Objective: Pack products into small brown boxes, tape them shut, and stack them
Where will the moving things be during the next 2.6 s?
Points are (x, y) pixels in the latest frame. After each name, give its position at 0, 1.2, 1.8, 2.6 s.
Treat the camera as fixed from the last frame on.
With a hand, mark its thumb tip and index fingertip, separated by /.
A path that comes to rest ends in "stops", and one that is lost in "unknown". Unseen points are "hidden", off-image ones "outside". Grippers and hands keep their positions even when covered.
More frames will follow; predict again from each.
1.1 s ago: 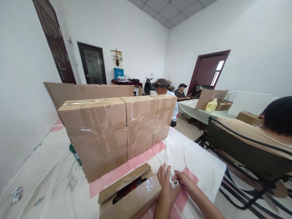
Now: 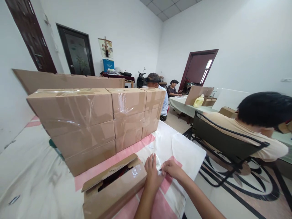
right hand: (163, 169)/(162, 172) (166, 174)/(165, 164) (161, 175)/(159, 172) (162, 178)/(159, 170)

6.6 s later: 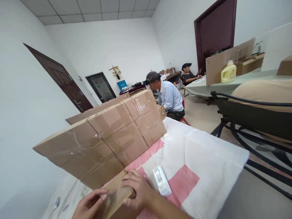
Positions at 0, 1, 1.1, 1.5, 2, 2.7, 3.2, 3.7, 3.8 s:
small brown cardboard box with tape on its flaps: (120, 200) (110, 210) (111, 209) (112, 207) (112, 207) (108, 207) (107, 200) (106, 195) (106, 195)
strip of clear tape: (111, 196) (117, 188) (117, 188) (119, 186) (119, 185) (118, 187) hidden hidden hidden
left hand: (108, 194)/(108, 194) (116, 184)/(118, 187) (118, 184)/(119, 186) (118, 184)/(118, 174) (119, 191)/(117, 178) (111, 184)/(116, 177) (81, 187)/(89, 184) outside outside
right hand: (119, 209)/(120, 189) (122, 201)/(121, 185) (122, 201)/(121, 185) (121, 201)/(121, 185) (121, 203)/(121, 186) (123, 202)/(121, 186) (121, 195)/(122, 177) outside outside

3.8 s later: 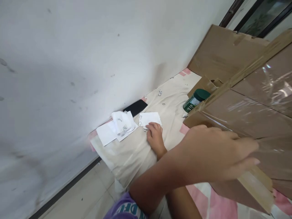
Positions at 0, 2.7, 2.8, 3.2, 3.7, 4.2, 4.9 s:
small white label sticker: hidden hidden hidden (142, 169) (159, 204) outside (263, 215)

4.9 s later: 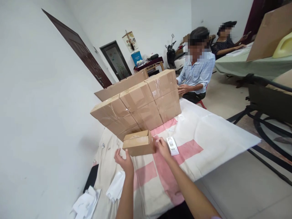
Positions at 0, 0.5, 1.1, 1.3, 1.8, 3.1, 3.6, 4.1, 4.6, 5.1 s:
small brown cardboard box with tape on its flaps: (139, 143) (139, 146) (139, 144) (139, 144) (139, 145) (203, 118) (187, 102) stops
empty small brown cardboard box: hidden hidden hidden hidden hidden hidden hidden hidden (104, 123) (114, 119)
green round canister: hidden hidden hidden hidden hidden hidden hidden hidden (109, 132) (115, 130)
small white label sticker: (156, 141) (150, 149) (150, 149) (150, 149) (150, 150) hidden (191, 108) stops
left hand: (128, 149)/(122, 147) (124, 139)/(125, 138) (125, 139)/(126, 139) (124, 139)/(126, 139) (125, 138)/(126, 138) (151, 177)/(152, 175) unknown
right hand: (157, 141)/(157, 143) (155, 144)/(155, 145) (152, 149)/(151, 150) (151, 150)/(152, 150) (153, 147)/(153, 143) (201, 129)/(219, 117) (185, 113)/(198, 106) (186, 126)/(188, 127) (117, 143)/(116, 142) (110, 125)/(111, 117)

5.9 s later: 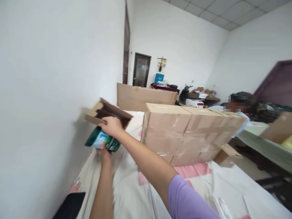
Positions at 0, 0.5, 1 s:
empty small brown cardboard box: (109, 116) (236, 134) outside
green round canister: (103, 140) (128, 179) outside
right hand: (100, 125)/(101, 125) (166, 167)/(151, 158) outside

